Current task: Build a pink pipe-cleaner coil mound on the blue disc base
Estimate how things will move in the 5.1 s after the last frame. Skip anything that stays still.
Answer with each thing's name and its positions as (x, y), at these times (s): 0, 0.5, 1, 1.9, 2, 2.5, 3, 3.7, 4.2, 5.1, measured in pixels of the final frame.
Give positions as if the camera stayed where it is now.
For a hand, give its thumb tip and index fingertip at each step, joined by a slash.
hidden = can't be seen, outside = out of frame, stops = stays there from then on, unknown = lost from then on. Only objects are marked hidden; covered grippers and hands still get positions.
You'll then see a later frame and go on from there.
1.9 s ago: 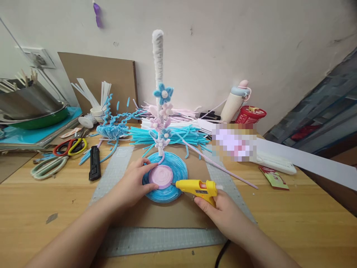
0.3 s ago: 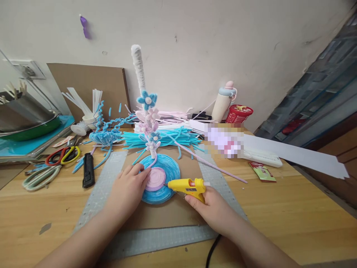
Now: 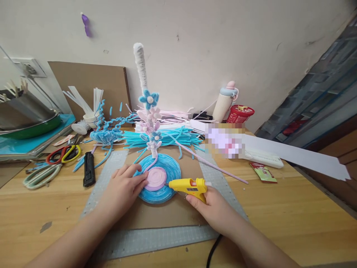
yellow hot glue gun: (192, 187) (192, 187) (193, 185) (195, 185) (194, 185) (195, 184) (194, 186) (200, 172) (175, 164) (162, 162)
left hand: (145, 180)/(148, 177) (147, 202)/(156, 190) (151, 211)/(157, 189) (153, 215)/(157, 189) (152, 215)/(157, 190) (162, 220)/(163, 187) (164, 218)/(163, 187) (161, 216)/(162, 187) (161, 217)/(162, 188) (164, 218)/(162, 189)
right hand: (187, 195)/(180, 187) (186, 194)/(181, 187) (187, 193)/(185, 192) (188, 193)/(192, 201) (187, 192)/(191, 199) (188, 191)/(191, 196) (187, 193)/(187, 194) (192, 177)/(191, 186) (170, 164)/(174, 177) (160, 173)/(154, 171)

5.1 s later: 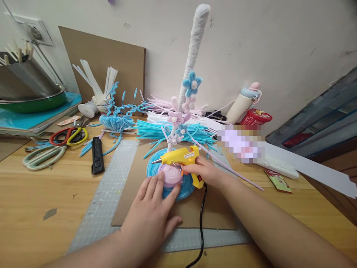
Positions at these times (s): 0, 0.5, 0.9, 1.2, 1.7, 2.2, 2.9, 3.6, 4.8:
yellow hot glue gun: (184, 157) (203, 155) (207, 153) (191, 150) (190, 148) (185, 148) (203, 146) (193, 159) (207, 155)
left hand: (181, 216)/(179, 185) (175, 214)/(179, 184) stops
right hand: (182, 169)/(174, 166) (198, 165)/(192, 166) (206, 161)/(202, 164) (187, 149)/(191, 162) (187, 149)/(193, 161) (181, 150)/(194, 160) (198, 149)/(203, 159) (188, 159)/(196, 173) (197, 170)/(193, 161)

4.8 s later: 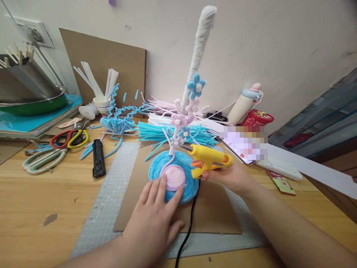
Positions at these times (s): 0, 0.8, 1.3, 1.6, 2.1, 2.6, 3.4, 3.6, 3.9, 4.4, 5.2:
yellow hot glue gun: (211, 158) (173, 155) (165, 152) (169, 146) (173, 150) (174, 150) (163, 160) (213, 163) (211, 163) (192, 159) (200, 157)
left hand: (176, 217)/(183, 188) (182, 218)/(182, 190) (182, 219)/(182, 189) (183, 220)/(182, 188) (182, 220)/(182, 189) (182, 219)/(182, 189) (179, 219)/(182, 188) (182, 223)/(182, 189) (178, 219)/(183, 188) (177, 221)/(182, 189) (175, 220)/(182, 189)
right hand: (201, 174)/(196, 164) (170, 167)/(170, 158) (167, 164)/(163, 156) (169, 161)/(164, 154) (173, 162)/(168, 154) (174, 162)/(169, 156) (167, 170)/(165, 163) (203, 173)/(202, 166) (207, 175)/(205, 177) (187, 161)/(194, 170) (192, 162)/(202, 167)

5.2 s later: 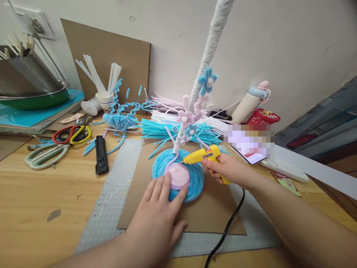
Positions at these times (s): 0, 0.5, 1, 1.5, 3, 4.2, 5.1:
yellow hot glue gun: (206, 156) (224, 153) (236, 190) (235, 192) stops
right hand: (198, 161)/(207, 167) (218, 156)/(218, 166) (231, 195)/(244, 215) (194, 145)/(184, 142) (184, 155)/(175, 158) (189, 156)/(179, 160) (191, 160)/(182, 163)

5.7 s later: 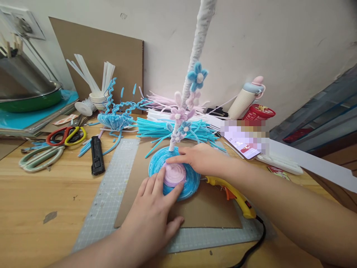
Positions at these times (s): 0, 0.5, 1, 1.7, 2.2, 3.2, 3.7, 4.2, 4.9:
left hand: (176, 214)/(183, 184) (176, 214)/(183, 185) (176, 213)/(184, 184) (176, 214)/(184, 183) (174, 208)/(185, 185) (162, 174)/(162, 176) (164, 191)/(168, 182) (168, 202)/(173, 180) (171, 177)/(173, 167)
right hand: (186, 159)/(167, 162) (186, 157)/(180, 160) (188, 163)/(182, 165) (190, 170)/(183, 171) (191, 173)/(177, 172) (190, 171)/(173, 173) (190, 172)/(176, 175) (190, 172)/(173, 171) (189, 171)/(173, 172)

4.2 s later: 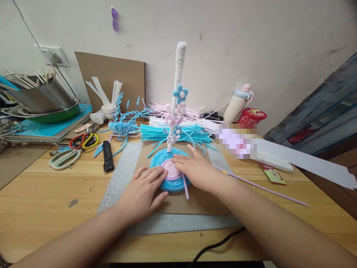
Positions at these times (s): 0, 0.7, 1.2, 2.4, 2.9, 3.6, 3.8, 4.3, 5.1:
left hand: (165, 192)/(169, 175) (169, 172)/(170, 164) (173, 179)/(174, 162) (171, 171)/(169, 159) (174, 175)/(171, 165) (176, 176)/(172, 165) (175, 175)/(172, 165) (157, 165)/(167, 162) (175, 180)/(173, 176)
right hand: (184, 167)/(170, 168) (183, 167)/(170, 168) (183, 176)/(171, 167) (183, 176)/(173, 169) (185, 178)/(175, 170) (181, 178)/(176, 171) (181, 176)/(175, 171) (182, 177)/(178, 173) (181, 177)/(174, 170)

